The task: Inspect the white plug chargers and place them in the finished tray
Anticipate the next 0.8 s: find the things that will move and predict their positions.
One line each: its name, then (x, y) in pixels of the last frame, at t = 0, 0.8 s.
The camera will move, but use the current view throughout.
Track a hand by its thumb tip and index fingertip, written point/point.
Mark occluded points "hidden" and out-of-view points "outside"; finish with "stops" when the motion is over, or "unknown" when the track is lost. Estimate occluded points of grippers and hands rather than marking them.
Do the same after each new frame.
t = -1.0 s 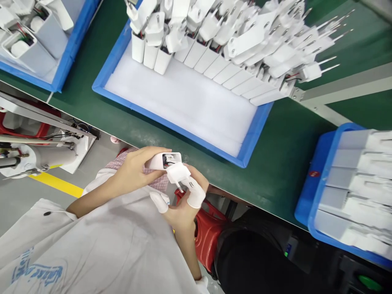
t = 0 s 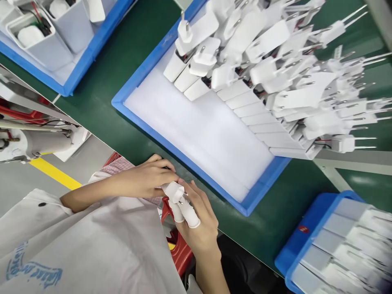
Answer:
white plug charger: (173, 191) (173, 183)
left hand: (171, 190)/(179, 187) (168, 174)/(175, 171)
right hand: (174, 200)/(172, 188) (180, 186)/(180, 173)

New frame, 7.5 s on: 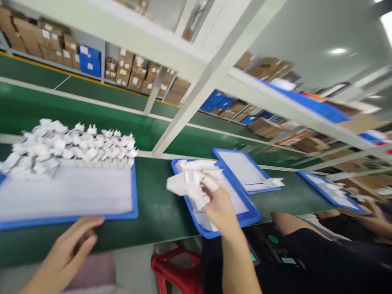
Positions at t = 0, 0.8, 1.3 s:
white plug charger: (185, 184) outside outside
left hand: (103, 236)/(108, 218) outside/(45, 279) outside/(42, 282)
right hand: (189, 185)/(188, 175) outside/(50, 275) outside/(48, 277)

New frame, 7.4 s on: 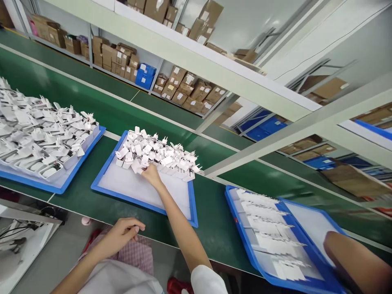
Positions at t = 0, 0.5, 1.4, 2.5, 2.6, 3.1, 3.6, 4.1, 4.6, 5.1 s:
white plug charger: (139, 167) (152, 268) (166, 270) (165, 258) (165, 257) (163, 257) (159, 247) (148, 230) (147, 230) (146, 227)
left hand: (140, 226)/(145, 231) (163, 262)/(161, 251) (167, 274)/(167, 255) (161, 257)/(167, 247) (164, 258)/(168, 247) (160, 257)/(164, 246) (155, 246)/(157, 238) (147, 229)/(148, 231) (146, 229)/(146, 228) (145, 231)/(147, 219)
right hand: (134, 168)/(139, 171) (152, 240)/(144, 228) (168, 267)/(167, 256) (164, 262)/(166, 251) (167, 262)/(170, 250) (163, 259)/(164, 252) (162, 249)/(161, 243) (149, 237)/(150, 228) (156, 233)/(151, 222) (158, 236)/(162, 237)

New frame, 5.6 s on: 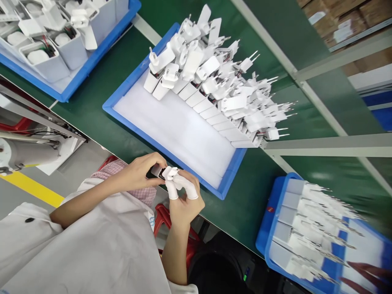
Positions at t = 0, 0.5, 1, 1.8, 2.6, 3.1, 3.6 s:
left hand: (166, 180)/(162, 172) (163, 180)/(163, 178) (162, 178)/(168, 167) (168, 169)/(169, 170) (168, 167)/(170, 170) (171, 166)/(167, 170) (164, 164)/(161, 166)
right hand: (167, 178)/(169, 177) (171, 179)/(173, 178) (170, 185)/(174, 170) (178, 181)/(177, 170) (174, 179)/(169, 172) (175, 177)/(169, 168) (167, 172)/(165, 167)

